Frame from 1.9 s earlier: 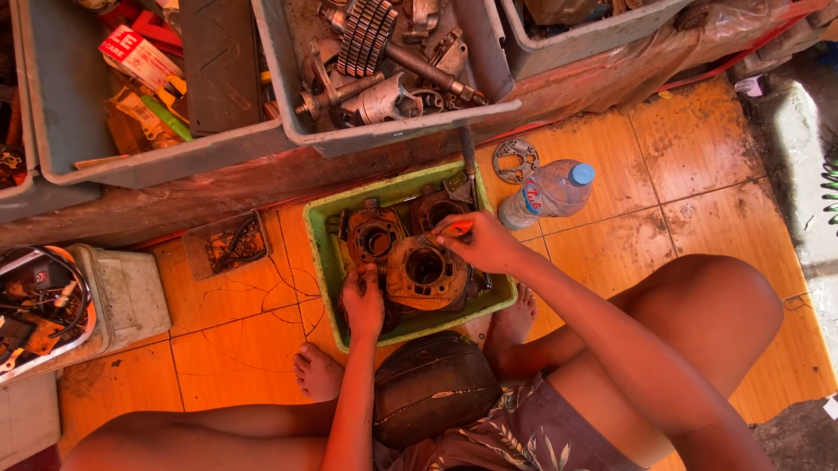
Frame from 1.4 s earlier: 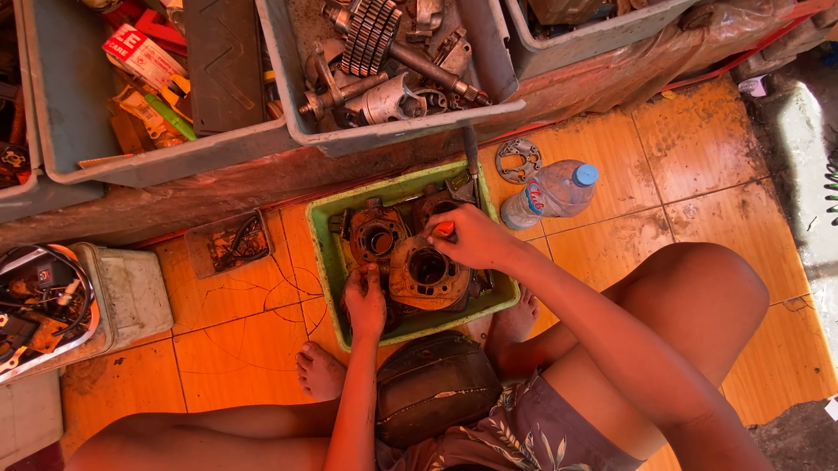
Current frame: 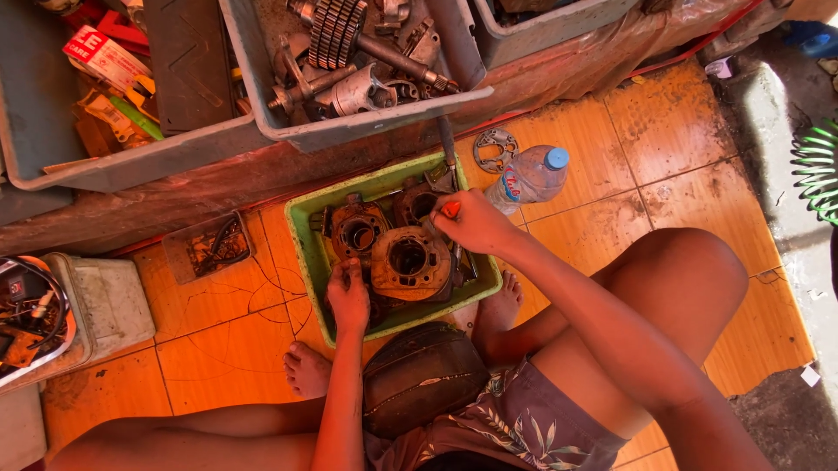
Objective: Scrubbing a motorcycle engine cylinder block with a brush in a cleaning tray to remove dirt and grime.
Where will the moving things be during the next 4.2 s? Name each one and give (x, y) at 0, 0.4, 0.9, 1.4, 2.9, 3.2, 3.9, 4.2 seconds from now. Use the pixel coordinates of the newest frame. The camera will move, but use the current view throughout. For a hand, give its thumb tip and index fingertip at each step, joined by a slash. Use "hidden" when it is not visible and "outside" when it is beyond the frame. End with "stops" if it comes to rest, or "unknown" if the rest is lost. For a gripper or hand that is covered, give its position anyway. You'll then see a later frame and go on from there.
right hand: (435, 213)/(447, 227) (438, 228)/(454, 236) (433, 237)/(431, 228) (429, 226)/(430, 220) (434, 230)/(434, 214) (434, 227)/(436, 209) (437, 228)/(436, 222) (438, 231)/(436, 223)

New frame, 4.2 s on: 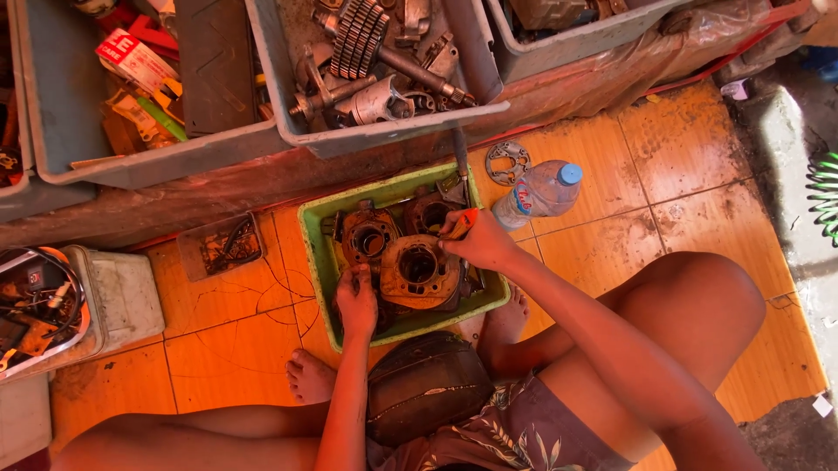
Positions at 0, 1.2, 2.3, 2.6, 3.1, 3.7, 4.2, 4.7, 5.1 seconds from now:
orange-handled cleaning brush: (456, 226) (451, 223) (411, 224) (413, 212) (373, 238) (364, 262) (349, 263) (356, 249) (360, 222)
left hand: (361, 267)/(370, 272) (363, 267)/(367, 270) (367, 262)/(351, 270) (366, 262)/(350, 271) (351, 258)/(346, 266) (350, 264)/(358, 265) (347, 265)/(353, 260) (345, 265)/(361, 263) (344, 264)/(368, 261)
right hand: (445, 241)/(444, 233) (439, 230)/(437, 225) (406, 230)/(403, 223) (402, 221)/(399, 218) (369, 251)/(374, 251) (374, 264)/(384, 262) (365, 286)/(382, 272) (368, 255)/(385, 246) (360, 235)/(382, 231)

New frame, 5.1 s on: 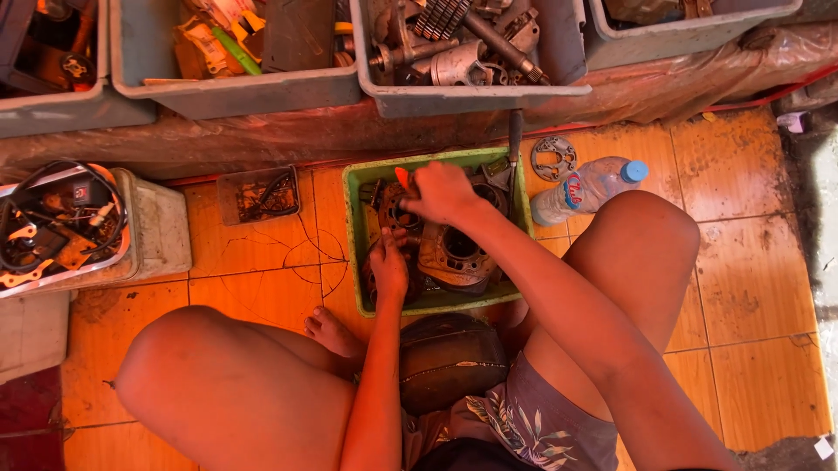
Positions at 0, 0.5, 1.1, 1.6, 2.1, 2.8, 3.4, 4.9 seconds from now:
orange-handled cleaning brush: (407, 188) (391, 217) (410, 221) (410, 224) (416, 220) (403, 224) (417, 226) (430, 207)
left hand: (383, 228)/(404, 230) (383, 219)/(388, 231) (376, 215)/(386, 231) (361, 239)/(402, 231) (357, 233)/(397, 226) (353, 238)/(394, 231) (354, 234)/(395, 226) (370, 227)/(407, 229)
right hand: (405, 202)/(427, 201) (395, 225)/(406, 220) (406, 238)/(417, 231) (408, 242)/(424, 237) (407, 239)/(413, 234) (399, 245)/(412, 241) (404, 239)/(409, 230) (422, 212)/(433, 203)

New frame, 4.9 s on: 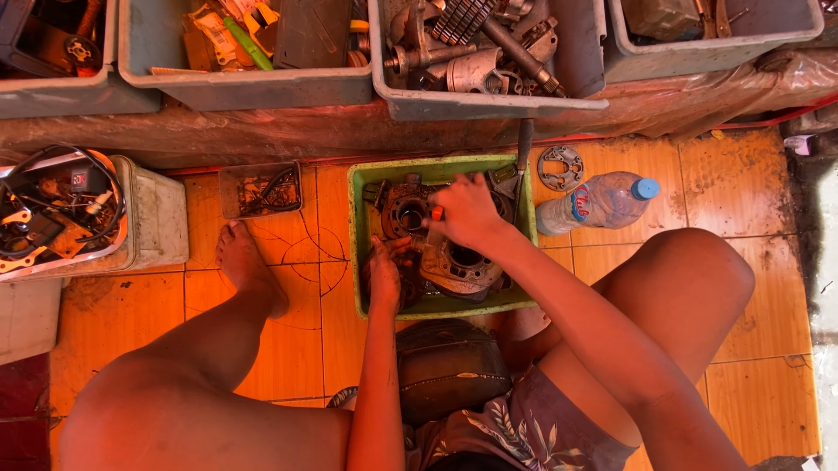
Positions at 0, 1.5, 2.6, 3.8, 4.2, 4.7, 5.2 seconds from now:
orange-handled cleaning brush: (435, 217) (426, 290) (460, 338) (474, 312) (486, 313) (501, 311) (533, 308)
left hand: (372, 235)/(410, 238) (351, 245)/(403, 237) (361, 240)/(407, 236) (370, 239)/(410, 235) (368, 238)/(407, 234) (375, 234)/(410, 230) (381, 234)/(406, 235)
right hand: (427, 222)/(438, 214) (434, 295)/(447, 291) (470, 323)/(459, 311) (462, 311)/(469, 308) (477, 306)/(484, 320) (493, 300)/(500, 302) (521, 303)/(524, 304)

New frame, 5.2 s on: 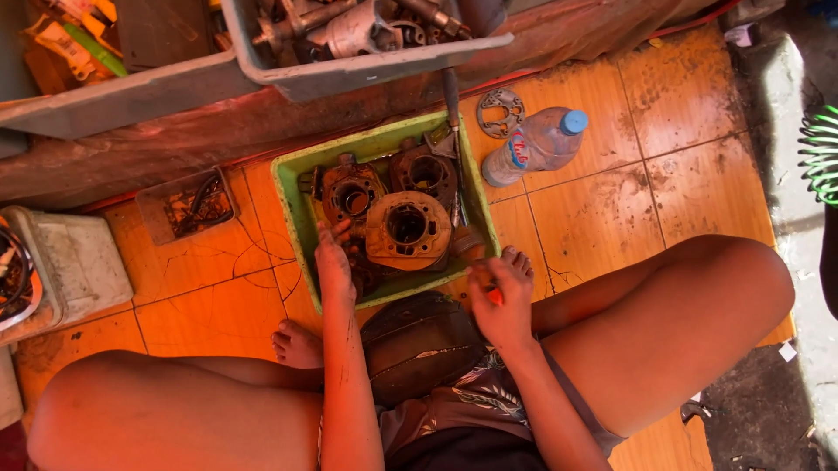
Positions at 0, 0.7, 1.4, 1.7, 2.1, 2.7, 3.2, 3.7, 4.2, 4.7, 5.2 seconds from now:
orange-handled cleaning brush: (482, 272) (468, 289) (470, 277) (469, 280) (465, 278) (460, 293) (451, 296) (471, 281) (489, 276) (466, 292) (490, 278)
right hand: (468, 270)/(471, 270) (456, 290)/(456, 287) (456, 280)/(450, 270) (454, 284)/(447, 278) (440, 277)/(441, 271) (442, 284)/(447, 273) (442, 297)/(442, 283) (457, 275)/(455, 268) (471, 274)/(472, 268) (450, 290)/(448, 285) (473, 270)/(474, 267)

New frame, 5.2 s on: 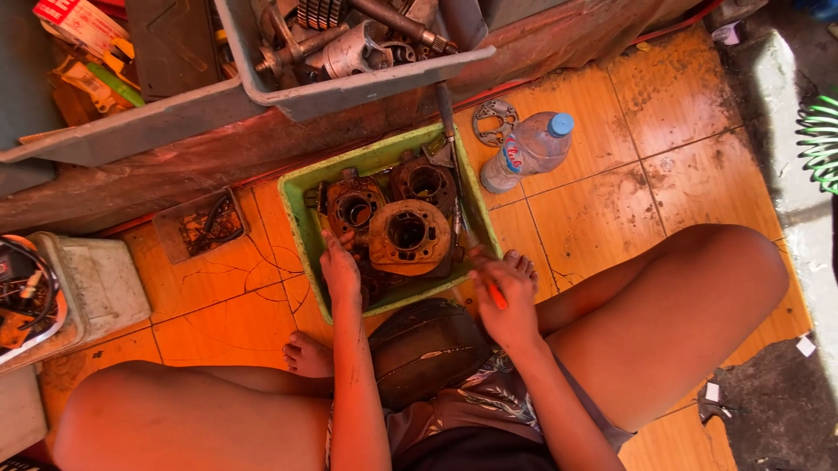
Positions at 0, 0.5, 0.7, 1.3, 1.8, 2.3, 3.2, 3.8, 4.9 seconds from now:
orange-handled cleaning brush: (487, 279) (454, 297) (476, 282) (463, 294) (467, 248) (464, 218) (472, 200) (463, 198) (455, 206)
left hand: (325, 234)/(352, 231) (325, 232)/(353, 232) (323, 232)/(353, 233) (324, 233)/(354, 233) (342, 242)/(358, 236) (395, 228)/(384, 220) (412, 243)/(403, 228) (426, 282)/(411, 245) (421, 289)/(415, 237)
right hand: (470, 271)/(472, 269) (434, 301)/(429, 301) (459, 267)/(457, 259) (445, 295)/(442, 290) (453, 252)/(456, 244) (451, 232)/(451, 227) (465, 212)/(460, 217) (447, 199)/(436, 199) (444, 211)/(439, 213)

